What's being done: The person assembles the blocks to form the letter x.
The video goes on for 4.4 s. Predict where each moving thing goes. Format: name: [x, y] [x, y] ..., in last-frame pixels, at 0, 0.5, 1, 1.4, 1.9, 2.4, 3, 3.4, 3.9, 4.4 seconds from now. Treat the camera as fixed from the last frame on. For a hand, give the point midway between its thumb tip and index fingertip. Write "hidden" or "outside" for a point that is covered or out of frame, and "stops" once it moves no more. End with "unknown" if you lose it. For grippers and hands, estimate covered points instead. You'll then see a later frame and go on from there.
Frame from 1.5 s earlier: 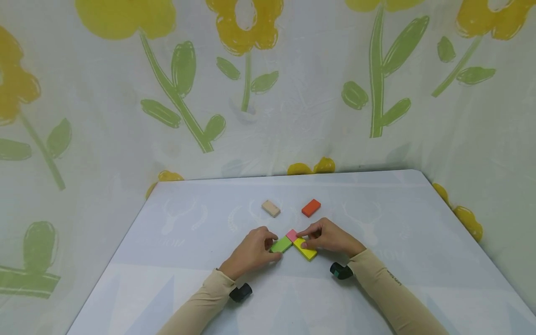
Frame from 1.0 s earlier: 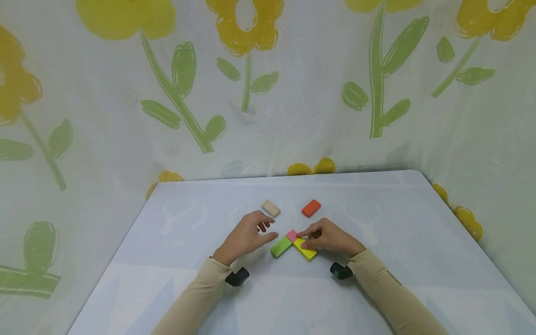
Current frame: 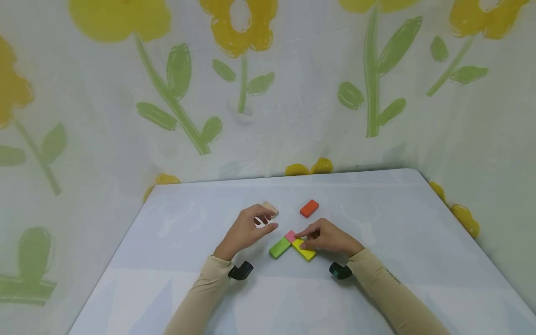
left hand: [276, 222] [279, 229] [281, 235] [283, 240] [285, 244] stops

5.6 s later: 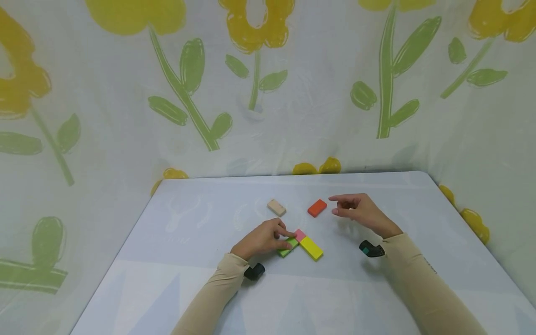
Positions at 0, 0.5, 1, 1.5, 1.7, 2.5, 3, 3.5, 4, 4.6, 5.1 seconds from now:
right hand: [330, 206] [335, 200] [332, 200] [328, 202] [325, 203] [320, 205] [319, 206] [319, 207] stops

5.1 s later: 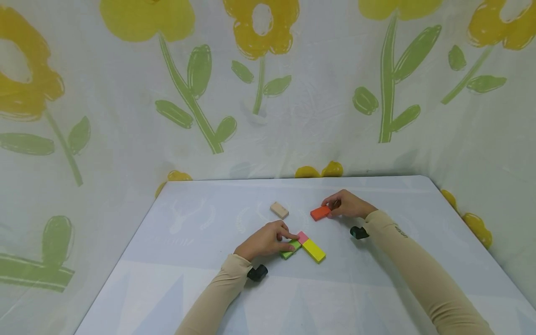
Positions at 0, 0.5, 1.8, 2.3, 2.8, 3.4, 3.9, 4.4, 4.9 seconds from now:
red-orange rectangular block: [321, 212] [322, 213] [319, 219] [318, 221] [317, 224] [314, 226] stops
right hand: [324, 213] [325, 213] [322, 218] [321, 220] [319, 223] [317, 225] stops

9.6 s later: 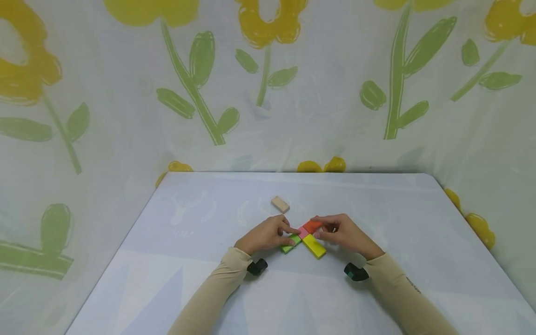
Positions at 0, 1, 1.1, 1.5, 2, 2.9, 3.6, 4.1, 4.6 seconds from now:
left hand: [296, 240] [296, 240] [296, 240] [296, 240] [296, 240] [296, 239] [274, 206] [270, 193] [270, 197]

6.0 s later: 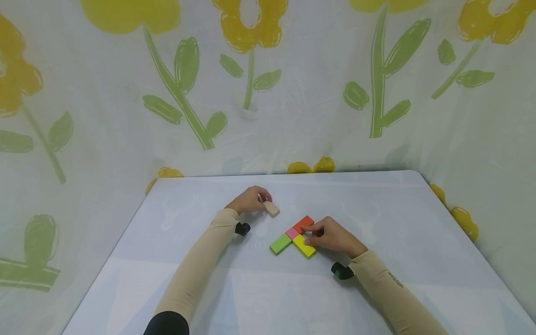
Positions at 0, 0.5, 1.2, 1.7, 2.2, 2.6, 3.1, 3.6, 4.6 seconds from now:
plain wooden rectangular block: [271, 207] [270, 211] [272, 215] [274, 218] [276, 220] [278, 221] [281, 222] stops
left hand: [267, 207] [266, 210] [267, 214] [269, 216] [271, 218] [273, 219] [276, 221] stops

